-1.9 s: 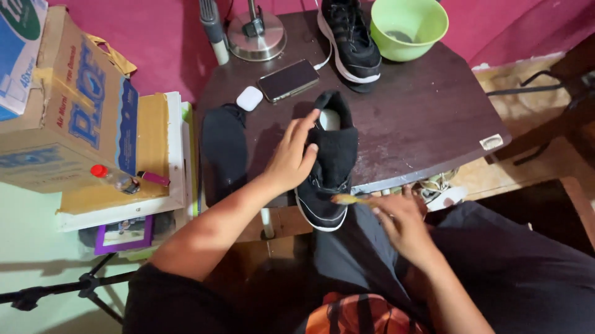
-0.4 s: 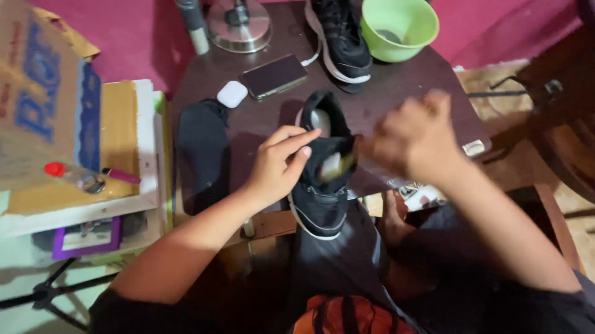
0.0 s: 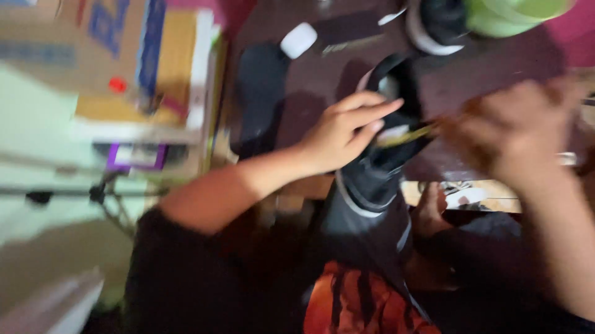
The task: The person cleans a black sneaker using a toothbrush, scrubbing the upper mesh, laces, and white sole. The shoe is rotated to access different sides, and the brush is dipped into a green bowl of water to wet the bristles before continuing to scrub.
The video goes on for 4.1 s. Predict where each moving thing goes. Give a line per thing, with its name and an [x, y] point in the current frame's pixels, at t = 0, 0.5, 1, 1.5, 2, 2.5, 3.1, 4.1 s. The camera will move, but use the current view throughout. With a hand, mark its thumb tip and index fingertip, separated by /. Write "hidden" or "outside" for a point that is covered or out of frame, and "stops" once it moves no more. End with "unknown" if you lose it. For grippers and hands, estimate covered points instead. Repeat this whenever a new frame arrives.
black sneaker with white sole: [383, 139] [389, 137] [391, 136] [393, 138] [399, 140] [396, 142] [394, 132] [392, 131]
yellow toothbrush: [423, 132] [439, 107] [419, 119] [446, 113] [452, 124] [442, 130] [414, 153] [419, 150]
left hand: [376, 121]/[396, 102] [366, 136]/[397, 98] [373, 152]/[399, 95] [370, 145]/[400, 96] [377, 152]/[406, 120] [384, 166]/[404, 118] [380, 169]/[406, 114] [371, 166]/[400, 109]
right hand: [430, 127]/[436, 129] [441, 106]/[453, 101] [447, 83]/[466, 112] [466, 105]/[476, 96] [449, 138]/[458, 128] [445, 132]/[456, 130] [427, 155]/[430, 151] [431, 148]/[433, 142]

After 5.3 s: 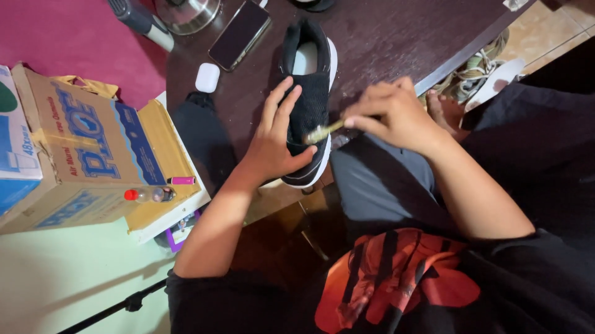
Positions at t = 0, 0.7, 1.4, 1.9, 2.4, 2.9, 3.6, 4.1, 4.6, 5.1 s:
yellow toothbrush: [342, 122] [347, 101] [342, 98] [362, 111] [324, 122] [342, 77] [318, 95] [298, 117] [275, 83] [281, 112]
left hand: [318, 148]/[301, 89] [325, 142]/[293, 84] [325, 143]/[297, 83] [320, 156]/[297, 83] [323, 157]/[301, 84] [327, 152]/[304, 85] [349, 161]/[357, 140] [346, 160]/[355, 143] [344, 167]/[355, 144] [339, 170]/[353, 145]
right hand: [350, 115]/[349, 113] [354, 110]/[344, 108] [352, 118]/[350, 128] [391, 121]/[388, 102] [329, 84]/[346, 95] [349, 68]/[361, 57] [316, 68]/[340, 70] [289, 101]/[308, 84] [290, 57]/[289, 55] [290, 95]/[297, 101]

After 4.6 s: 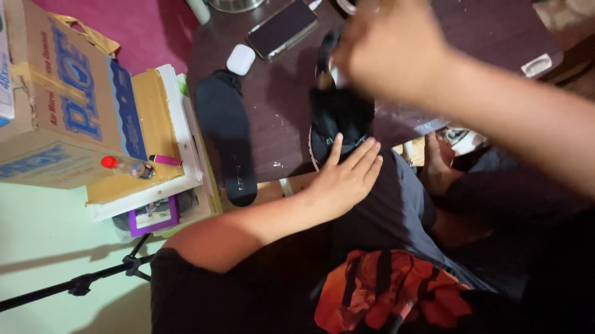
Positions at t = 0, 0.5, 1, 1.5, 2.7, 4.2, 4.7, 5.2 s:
black sneaker with white sole: [341, 111] [336, 115] [341, 109] [344, 104] [342, 102] [347, 99] [350, 98] [351, 97]
yellow toothbrush: [329, 78] [330, 107] [335, 93] [371, 89] hidden [367, 65] [392, 60] [420, 70]
left hand: [363, 176]/[379, 156] [357, 178]/[377, 157] [354, 181]/[379, 157] [362, 174]/[378, 156] [357, 176]/[377, 156] [346, 181]/[372, 140] stops
right hand: [352, 58]/[353, 55] [344, 93]/[350, 100] [356, 69]/[355, 76] [383, 70]/[378, 75] unknown

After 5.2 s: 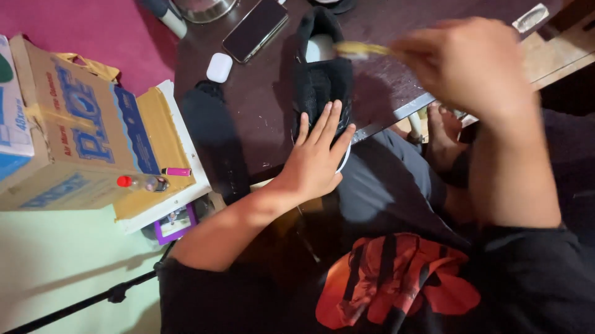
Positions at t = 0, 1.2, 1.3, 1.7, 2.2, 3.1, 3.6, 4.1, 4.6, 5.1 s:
yellow toothbrush: [381, 50] [362, 43] [360, 42] [329, 87] [349, 27] [342, 47] [374, 94] [364, 82] [370, 104] [352, 64]

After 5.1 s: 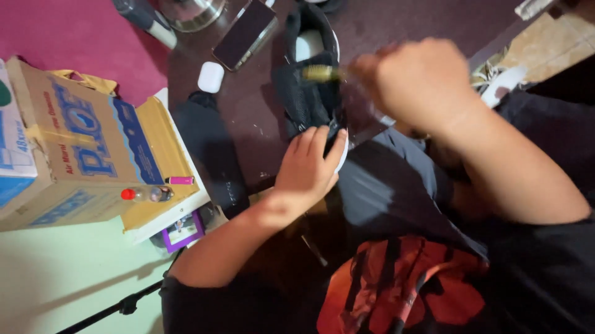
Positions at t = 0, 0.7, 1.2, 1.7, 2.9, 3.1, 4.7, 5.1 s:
black sneaker with white sole: [311, 91] [308, 93] [318, 84] [308, 92] [313, 89] [312, 90] [316, 91] [315, 104]
yellow toothbrush: [342, 72] [326, 101] [326, 53] [325, 104] [374, 99] [366, 95] hidden outside
left hand: [329, 171]/[343, 135] [325, 168]/[344, 136] [328, 156]/[340, 137] [318, 153]/[340, 136] [326, 154]/[338, 140] [330, 164]/[339, 142] [335, 163]/[322, 121] [264, 44]/[250, 26]
right hand: [359, 90]/[363, 86] [338, 67]/[341, 73] [338, 42]/[347, 37] [332, 81]/[341, 66] [362, 82]/[381, 86] [361, 82]/[374, 82] unknown

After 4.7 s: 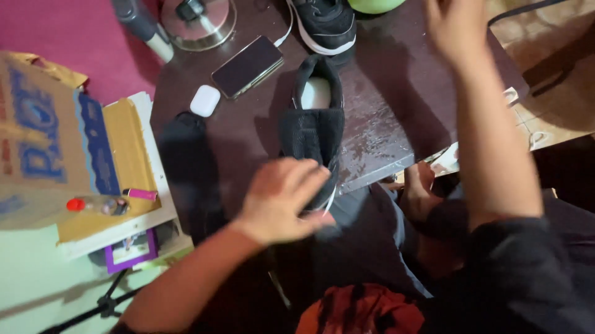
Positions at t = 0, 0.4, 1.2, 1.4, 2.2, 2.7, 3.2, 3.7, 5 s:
black sneaker with white sole: [313, 135] [309, 146] [309, 146] [309, 146] [309, 146] [304, 134] [306, 133] [310, 134] [296, 113]
yellow toothbrush: hidden [384, 61] [380, 69] [378, 68] [380, 123] [345, 139] [346, 131] [333, 150] [397, 113]
left hand: [329, 213]/[321, 171] [269, 80]/[259, 61] [271, 66]/[258, 48] [271, 67]/[265, 45] [261, 115]/[259, 101] [332, 213]/[296, 169] [331, 215]/[305, 172] [327, 216]/[303, 170] [284, 189]/[264, 159]

